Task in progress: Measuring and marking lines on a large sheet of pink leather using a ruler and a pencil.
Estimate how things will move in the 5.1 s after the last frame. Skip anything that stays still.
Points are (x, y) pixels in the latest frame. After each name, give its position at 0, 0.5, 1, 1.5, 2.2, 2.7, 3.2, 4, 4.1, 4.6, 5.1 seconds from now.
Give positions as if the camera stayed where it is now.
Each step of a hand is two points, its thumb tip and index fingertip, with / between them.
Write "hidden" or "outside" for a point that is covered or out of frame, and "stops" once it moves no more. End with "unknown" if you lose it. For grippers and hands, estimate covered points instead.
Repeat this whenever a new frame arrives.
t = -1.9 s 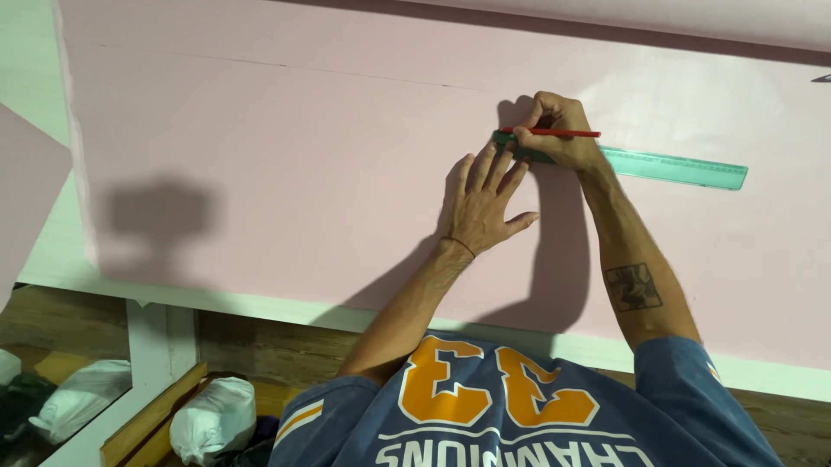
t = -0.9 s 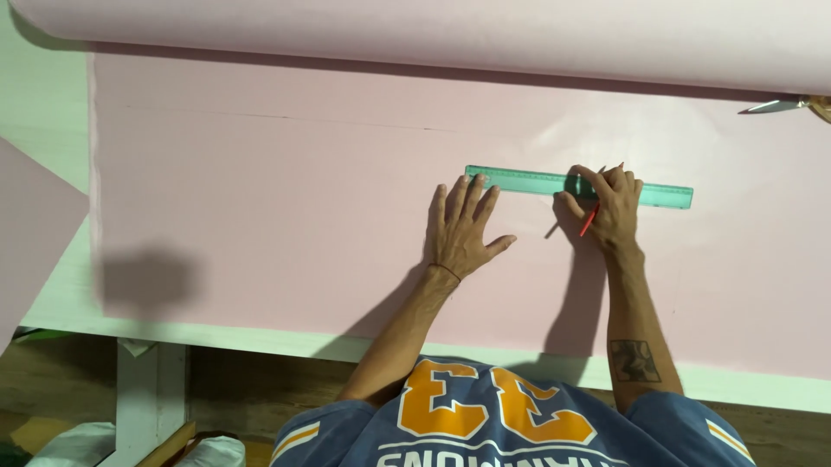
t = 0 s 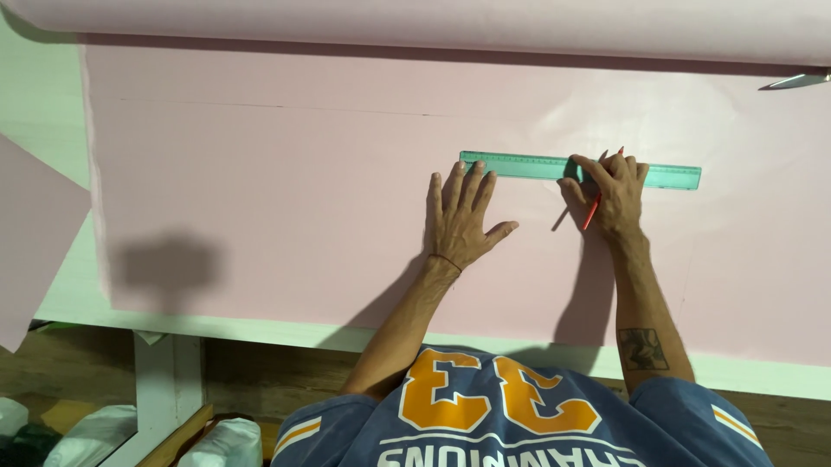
green transparent ruler: (579, 170) (581, 170) (585, 172) (585, 169) (586, 170) (590, 173) (468, 274) (418, 266) (420, 262) (452, 251) (460, 252)
red pencil: (602, 189) (604, 191) (543, 144) (518, 144) (516, 143) (531, 135) (602, 308) (447, 384) (452, 380) (482, 392) (487, 376)
left hand: (517, 225)/(493, 173) (518, 225)/(494, 175) (517, 222)/(495, 176) (519, 221)/(497, 174) (519, 221)/(497, 173) (520, 223)/(500, 177) (432, 251)/(406, 209) (409, 222)/(399, 188) (421, 245)/(408, 194) (456, 259)/(453, 185) (461, 260)/(460, 189)
right hand: (561, 179)/(573, 156) (562, 179)/(574, 156) (507, 129)/(511, 122) (476, 150)/(489, 145) (479, 148)/(491, 145) (485, 136)/(499, 134) (579, 273)/(566, 264) (437, 354)/(434, 332) (440, 354)/(437, 332) (458, 367)/(456, 353) (463, 357)/(462, 348)

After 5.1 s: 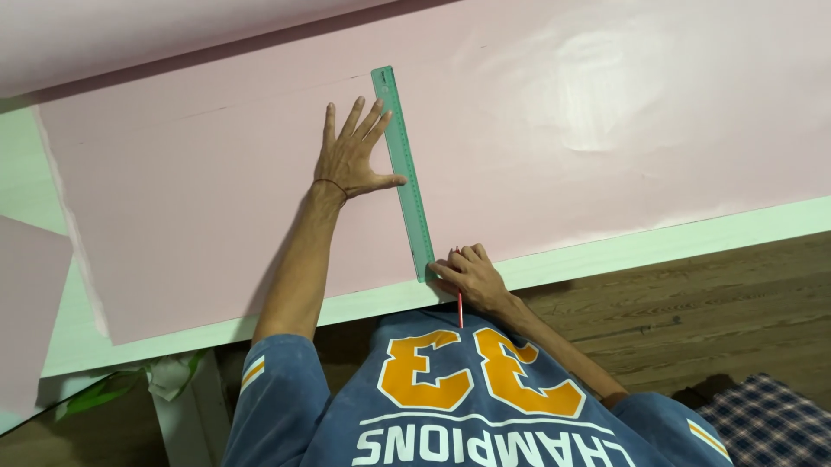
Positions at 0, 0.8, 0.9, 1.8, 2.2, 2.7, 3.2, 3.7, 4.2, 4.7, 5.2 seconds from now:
green transparent ruler: (404, 174) (404, 162) (406, 162) (407, 161) (407, 160) (415, 163) (415, 164) (426, 145) (374, 174) (362, 166) (396, 139)
red pencil: (460, 288) (464, 285) (465, 285) (466, 284) (498, 222) (444, 70) (439, 79) (499, 288) (495, 247) (472, 184) (503, 138)
left hand: (407, 181)/(389, 114) (410, 182)/(390, 104) (411, 182)/(391, 104) (412, 181)/(392, 102) (411, 177)/(392, 100) (417, 171)/(400, 102) (418, 170)/(401, 104) (428, 161)/(410, 84) (378, 181)/(330, 138) (345, 196)/(313, 172) (361, 196)/(344, 164)
right hand: (433, 276)/(430, 267) (436, 276)/(432, 258) (437, 275)/(432, 257) (440, 273)/(433, 257) (482, 191)/(479, 198) (427, 66)/(438, 66) (422, 73)/(432, 76) (480, 289)/(485, 287) (459, 248)/(469, 225) (453, 177)/(447, 169) (488, 132)/(481, 123)

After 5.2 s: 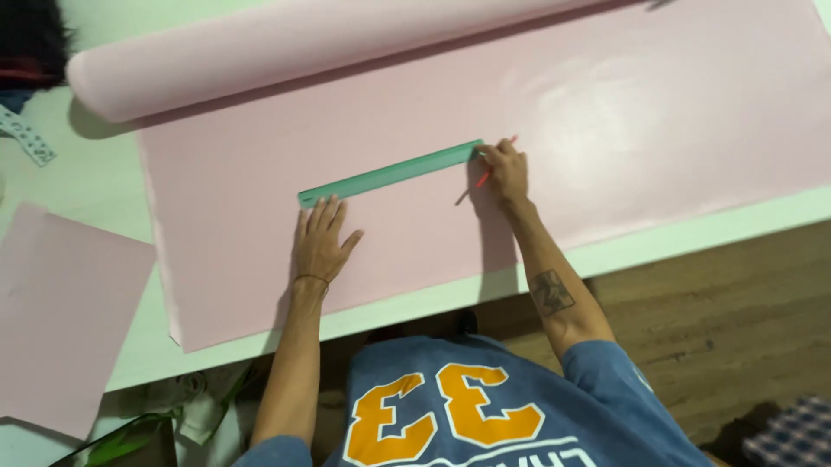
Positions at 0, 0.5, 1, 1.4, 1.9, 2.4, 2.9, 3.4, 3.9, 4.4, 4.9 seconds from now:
green transparent ruler: (392, 174) (411, 164) (420, 156) (421, 151) (421, 149) (442, 151) (474, 150) (471, 148) (469, 146) (471, 146) (463, 144)
red pencil: (497, 161) (529, 159) (539, 158) (541, 152) (541, 150) (546, 154) (402, 143) (404, 141) (397, 141) (424, 123) (481, 145)
left hand: (363, 233)/(344, 204) (390, 226)/(367, 193) (395, 226)/(372, 188) (397, 222)/(373, 184) (397, 222)/(373, 183) (415, 224)/(388, 182) (445, 212)/(418, 178) (441, 204)/(418, 173) (439, 204)/(414, 170) (440, 203)/(415, 170) (436, 194)/(410, 164)
right hand: (481, 157)/(474, 148) (515, 154)/(501, 139) (528, 153)/(511, 134) (530, 143)/(514, 127) (525, 140)/(514, 123) (536, 132)/(536, 125) (378, 156)/(387, 147) (380, 156)/(388, 148) (376, 155)/(388, 146) (398, 105)/(390, 101) (443, 161)/(444, 133)

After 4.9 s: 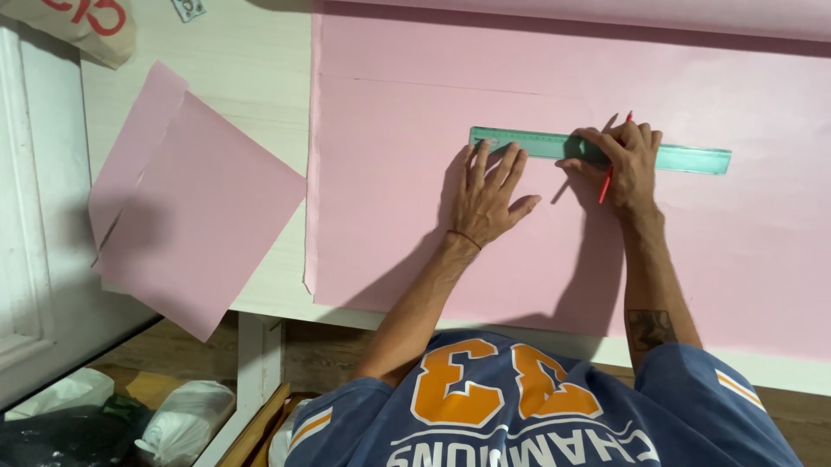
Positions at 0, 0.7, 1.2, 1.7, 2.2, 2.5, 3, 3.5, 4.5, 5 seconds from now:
green transparent ruler: (597, 150) (599, 148) (605, 149) (616, 153) (612, 151) (612, 152) (610, 151) (609, 151) (536, 236) (542, 236)
red pencil: (615, 158) (611, 159) (628, 156) (550, 116) (537, 123) (538, 122) (536, 123) (567, 103) (660, 286) (661, 287)
left hand: (540, 196)/(526, 153) (542, 194)/(527, 150) (546, 197)/(531, 152) (550, 202)/(537, 162) (547, 199)/(535, 162) (546, 200)/(535, 162) (544, 203)/(534, 165) (548, 203)/(534, 156) (492, 281)/(475, 240) (495, 282)/(479, 242)
right hand: (561, 161)/(575, 129) (562, 159)/(575, 130) (618, 126)/(596, 109) (505, 125)/(512, 114) (491, 130)/(502, 125) (489, 129)/(501, 125) (490, 128)/(504, 123) (521, 95)/(533, 92) (633, 256)/(650, 244) (642, 250)/(651, 241)

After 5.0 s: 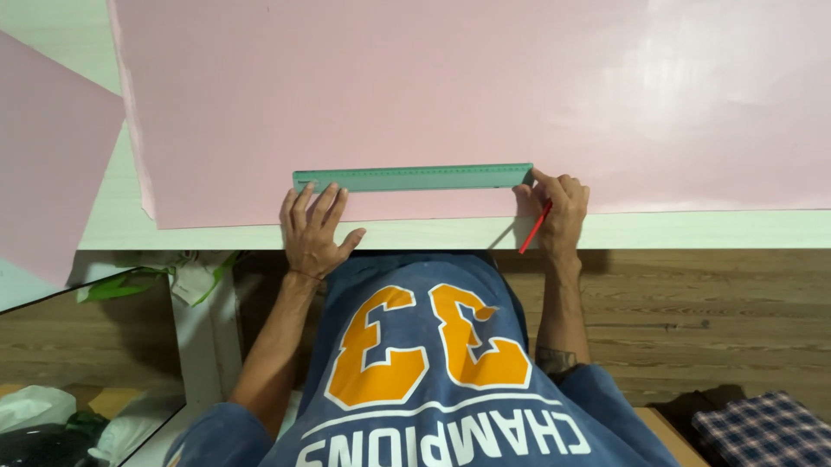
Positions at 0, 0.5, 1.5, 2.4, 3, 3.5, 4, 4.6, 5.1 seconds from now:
green transparent ruler: (413, 178) (417, 178) (421, 174) (433, 173) (472, 162) (463, 158) stops
red pencil: (541, 218) (543, 218) (547, 214) (533, 177) (403, 141) (399, 136) (400, 138) (476, 170) (483, 175)
left hand: (368, 229)/(347, 190) (370, 228)/(351, 191) (375, 226)/(355, 188) (386, 219)/(369, 183) (421, 220)/(404, 184) (417, 217)/(401, 182) (418, 219)/(400, 184) (415, 216)/(392, 169) (421, 212)/(391, 166)
right hand: (520, 182)/(530, 172) (521, 183)/(533, 172) (527, 178)/(538, 168) (495, 148)/(503, 146) (366, 150)/(378, 143) (364, 144)/(374, 137) (362, 146)/(374, 139) (439, 166)/(451, 141) (450, 167)/(458, 146)

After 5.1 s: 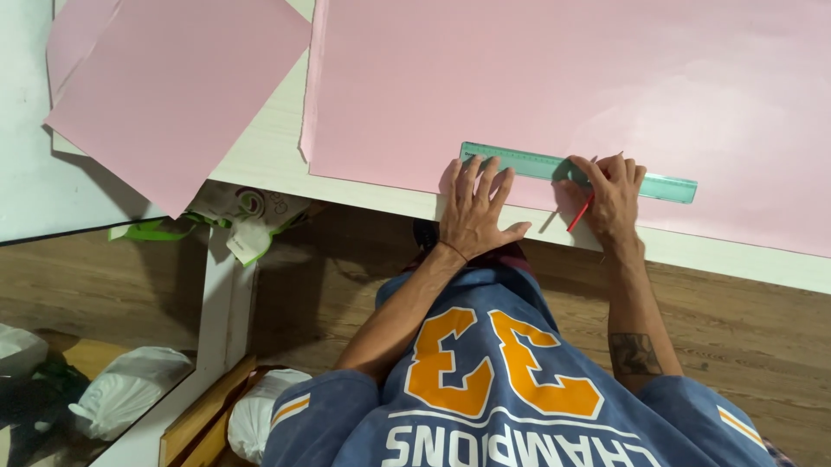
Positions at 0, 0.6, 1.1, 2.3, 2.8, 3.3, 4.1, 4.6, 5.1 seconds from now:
green transparent ruler: (576, 173) (579, 173) (579, 171) (595, 173) (594, 174) (595, 173) (594, 174) (578, 189) (427, 167)
red pencil: (595, 193) (596, 195) (593, 195) (530, 137) (532, 139) (532, 138) (530, 136) (602, 122) (640, 244)
left hand: (528, 221)/(511, 170) (531, 221)/(513, 171) (531, 220)/(513, 171) (533, 228)/(519, 180) (534, 228)/(520, 180) (537, 228)/(520, 179) (538, 229)/(520, 181) (527, 230)/(511, 180) (438, 165)/(421, 72)
right hand: (559, 179)/(572, 160) (562, 179)/(571, 159) (563, 179)/(571, 156) (489, 142)/(499, 131) (491, 141)/(502, 135) (493, 143)/(503, 136) (491, 143)/(501, 135) (571, 96)/(576, 92) (621, 215)/(612, 210)

